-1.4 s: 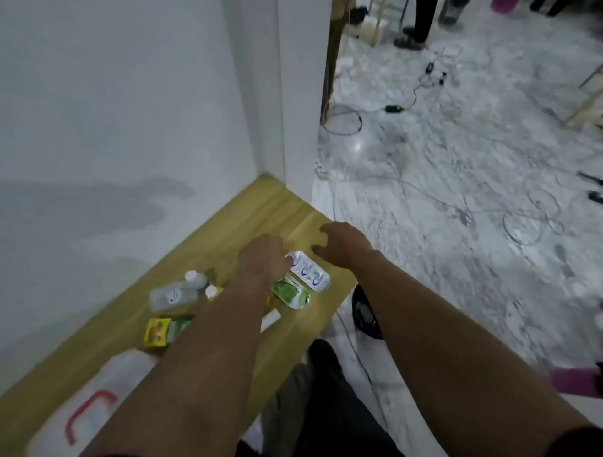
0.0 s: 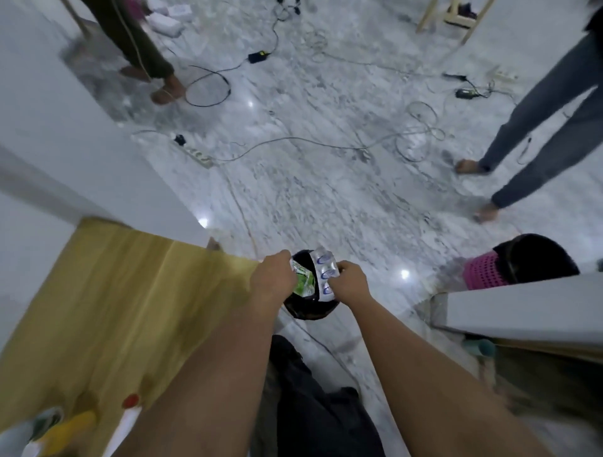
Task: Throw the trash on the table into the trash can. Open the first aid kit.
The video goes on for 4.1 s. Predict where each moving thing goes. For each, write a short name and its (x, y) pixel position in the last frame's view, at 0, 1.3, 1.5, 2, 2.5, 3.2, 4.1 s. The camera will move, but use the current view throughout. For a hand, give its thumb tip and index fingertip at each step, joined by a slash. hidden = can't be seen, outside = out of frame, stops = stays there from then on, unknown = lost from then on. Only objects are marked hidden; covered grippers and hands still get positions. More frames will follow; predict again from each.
left hand: (287, 272)/(289, 266) outside outside outside outside outside outside
right hand: (337, 281)/(331, 280) outside outside outside outside outside outside

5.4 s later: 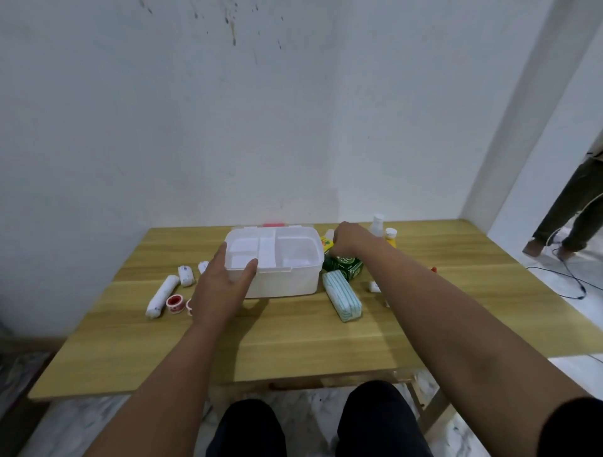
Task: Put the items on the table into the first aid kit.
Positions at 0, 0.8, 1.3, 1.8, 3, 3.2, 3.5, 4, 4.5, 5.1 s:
green and yellow carton: (341, 261) (327, 209) (291, 253) (279, 253) (285, 258) stops
clear plastic bottle: (331, 235) (331, 235) (331, 235) (331, 235) (334, 240) (331, 239) (328, 232) (308, 231) (285, 252) (281, 254)
left hand: (254, 259)/(224, 240) (255, 259)/(228, 236) (255, 260)/(222, 238) (254, 260)/(223, 238) (253, 260)/(224, 238) (253, 260)/(224, 239) (254, 260)/(225, 238) (253, 260)/(223, 239) (254, 260)/(222, 239) (264, 270)/(232, 236)
right hand: (335, 255)/(342, 249) (337, 220)/(337, 196) (297, 260)/(293, 242) (280, 263)/(275, 258) (341, 246)/(344, 235) (344, 249)/(342, 241) (338, 240)/(338, 227) (314, 237)/(307, 225) (282, 260)/(281, 242) (276, 259)/(275, 250)

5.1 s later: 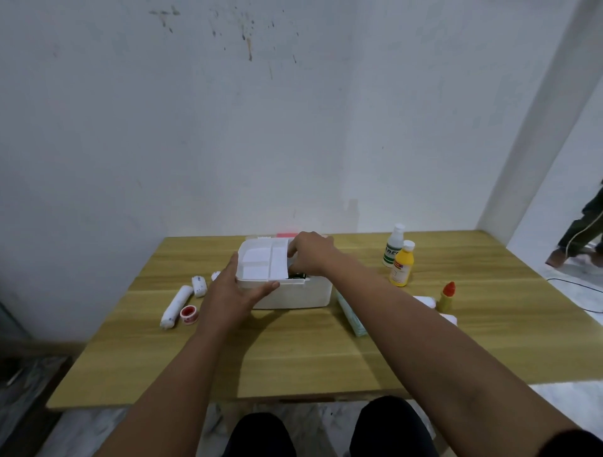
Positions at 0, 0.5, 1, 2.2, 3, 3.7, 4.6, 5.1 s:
pack of light blue masks: (352, 318) (352, 318) (362, 272) (307, 268) (296, 273) hidden hidden hidden
right hand: (290, 270)/(289, 261) (354, 267)/(356, 269) (369, 289)/(377, 268) (319, 276)/(308, 261) (302, 280)/(298, 268) (310, 266)/(312, 268) (274, 265)/(288, 250) (274, 270)/(287, 261)

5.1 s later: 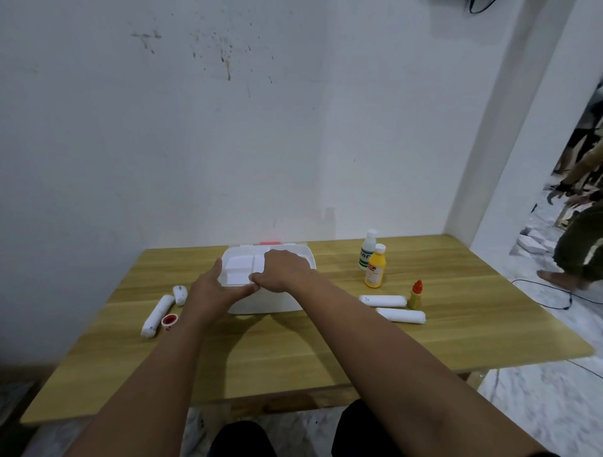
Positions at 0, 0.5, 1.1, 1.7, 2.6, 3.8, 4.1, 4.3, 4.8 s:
yellow bottle with white cap: (375, 267) (375, 267) (375, 267) (374, 271) (291, 253) (296, 257) stops
white bottle with green label: (367, 250) (367, 250) (367, 250) (367, 250) (367, 250) (367, 250) (355, 249) (355, 247) (313, 214)
left hand: (259, 284)/(224, 258) (257, 285)/(228, 259) (257, 285)/(223, 258) (258, 285)/(228, 259) (261, 286)/(227, 258) (246, 260)/(228, 251) (251, 261)/(224, 248) (255, 261)/(229, 250) (261, 261)/(230, 249)
right hand: (254, 275)/(267, 266) (253, 274)/(265, 267) (260, 262)/(271, 251) (374, 256)/(376, 253) (294, 241)/(290, 230) (330, 221)/(333, 214) (371, 242)/(371, 243) (370, 238)/(371, 232) (322, 206)/(326, 196)

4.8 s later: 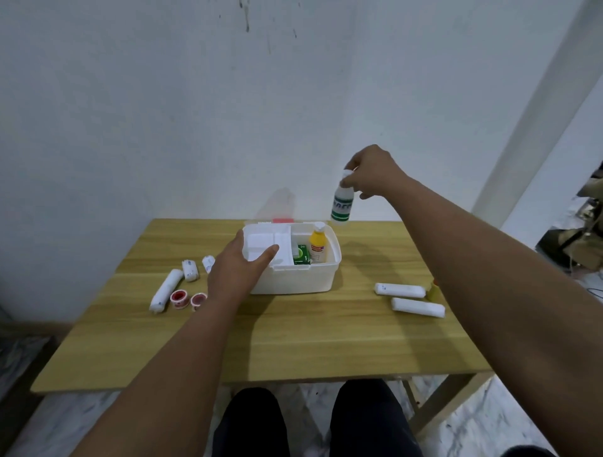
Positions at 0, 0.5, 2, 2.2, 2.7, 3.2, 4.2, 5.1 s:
white bottle with green label: (343, 199) (325, 249) (329, 254) stops
small yellow bottle with red cap: (434, 292) hidden (419, 271) (376, 228) (310, 258) stops
pair of white gauze rolls: (409, 299) (409, 299) (409, 299) (409, 299) hidden hidden (389, 297) (357, 230)
left hand: (277, 243)/(242, 227) (277, 244)/(240, 228) (284, 266)/(254, 235) (284, 266)/(255, 235) (283, 265)/(250, 232) (282, 266)/(250, 232) (286, 267)/(248, 235) (285, 267)/(245, 233)
right hand: (345, 186)/(350, 174) (318, 243)/(323, 228) (431, 268)/(429, 262) (379, 235)/(384, 224) (312, 257)/(310, 248) (307, 255)/(306, 249) (390, 303)/(388, 294) (346, 222)/(354, 201)

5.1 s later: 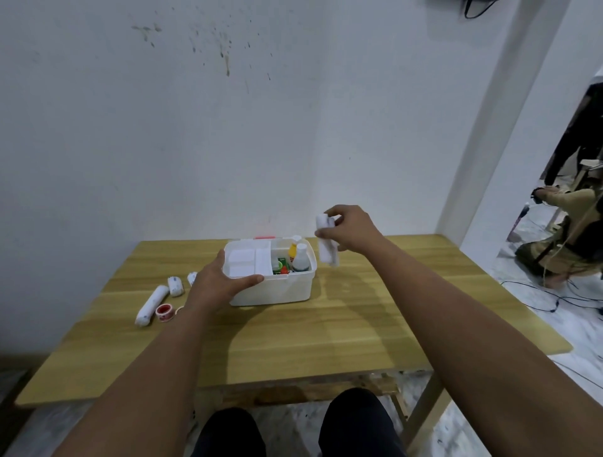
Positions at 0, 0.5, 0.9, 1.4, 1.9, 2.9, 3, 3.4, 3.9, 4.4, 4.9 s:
pair of white gauze rolls: (327, 240) (304, 243) (299, 243) (296, 250) (301, 247) hidden hidden hidden hidden hidden hidden
long white bandage roll: (152, 305) (152, 305) (152, 305) (152, 305) (152, 305) (157, 297) (157, 296) (159, 293) (187, 236) (226, 249) (262, 260)
left hand: (263, 275)/(227, 249) (262, 277)/(231, 249) (265, 276)/(229, 249) (264, 276)/(232, 249) (263, 277)/(230, 250) (213, 251)/(195, 251) (184, 265)/(169, 259) (161, 295)/(151, 299) (193, 241)/(182, 230) (265, 251)/(254, 250) (191, 273)/(182, 257)
right hand: (317, 234)/(324, 216) (295, 235)/(308, 221) (291, 251)/(299, 235) (291, 257)/(298, 245) (290, 244)/(299, 238) (272, 252)/(296, 231) (273, 252)/(297, 231) (273, 253)/(296, 231) (278, 251)/(297, 230) stops

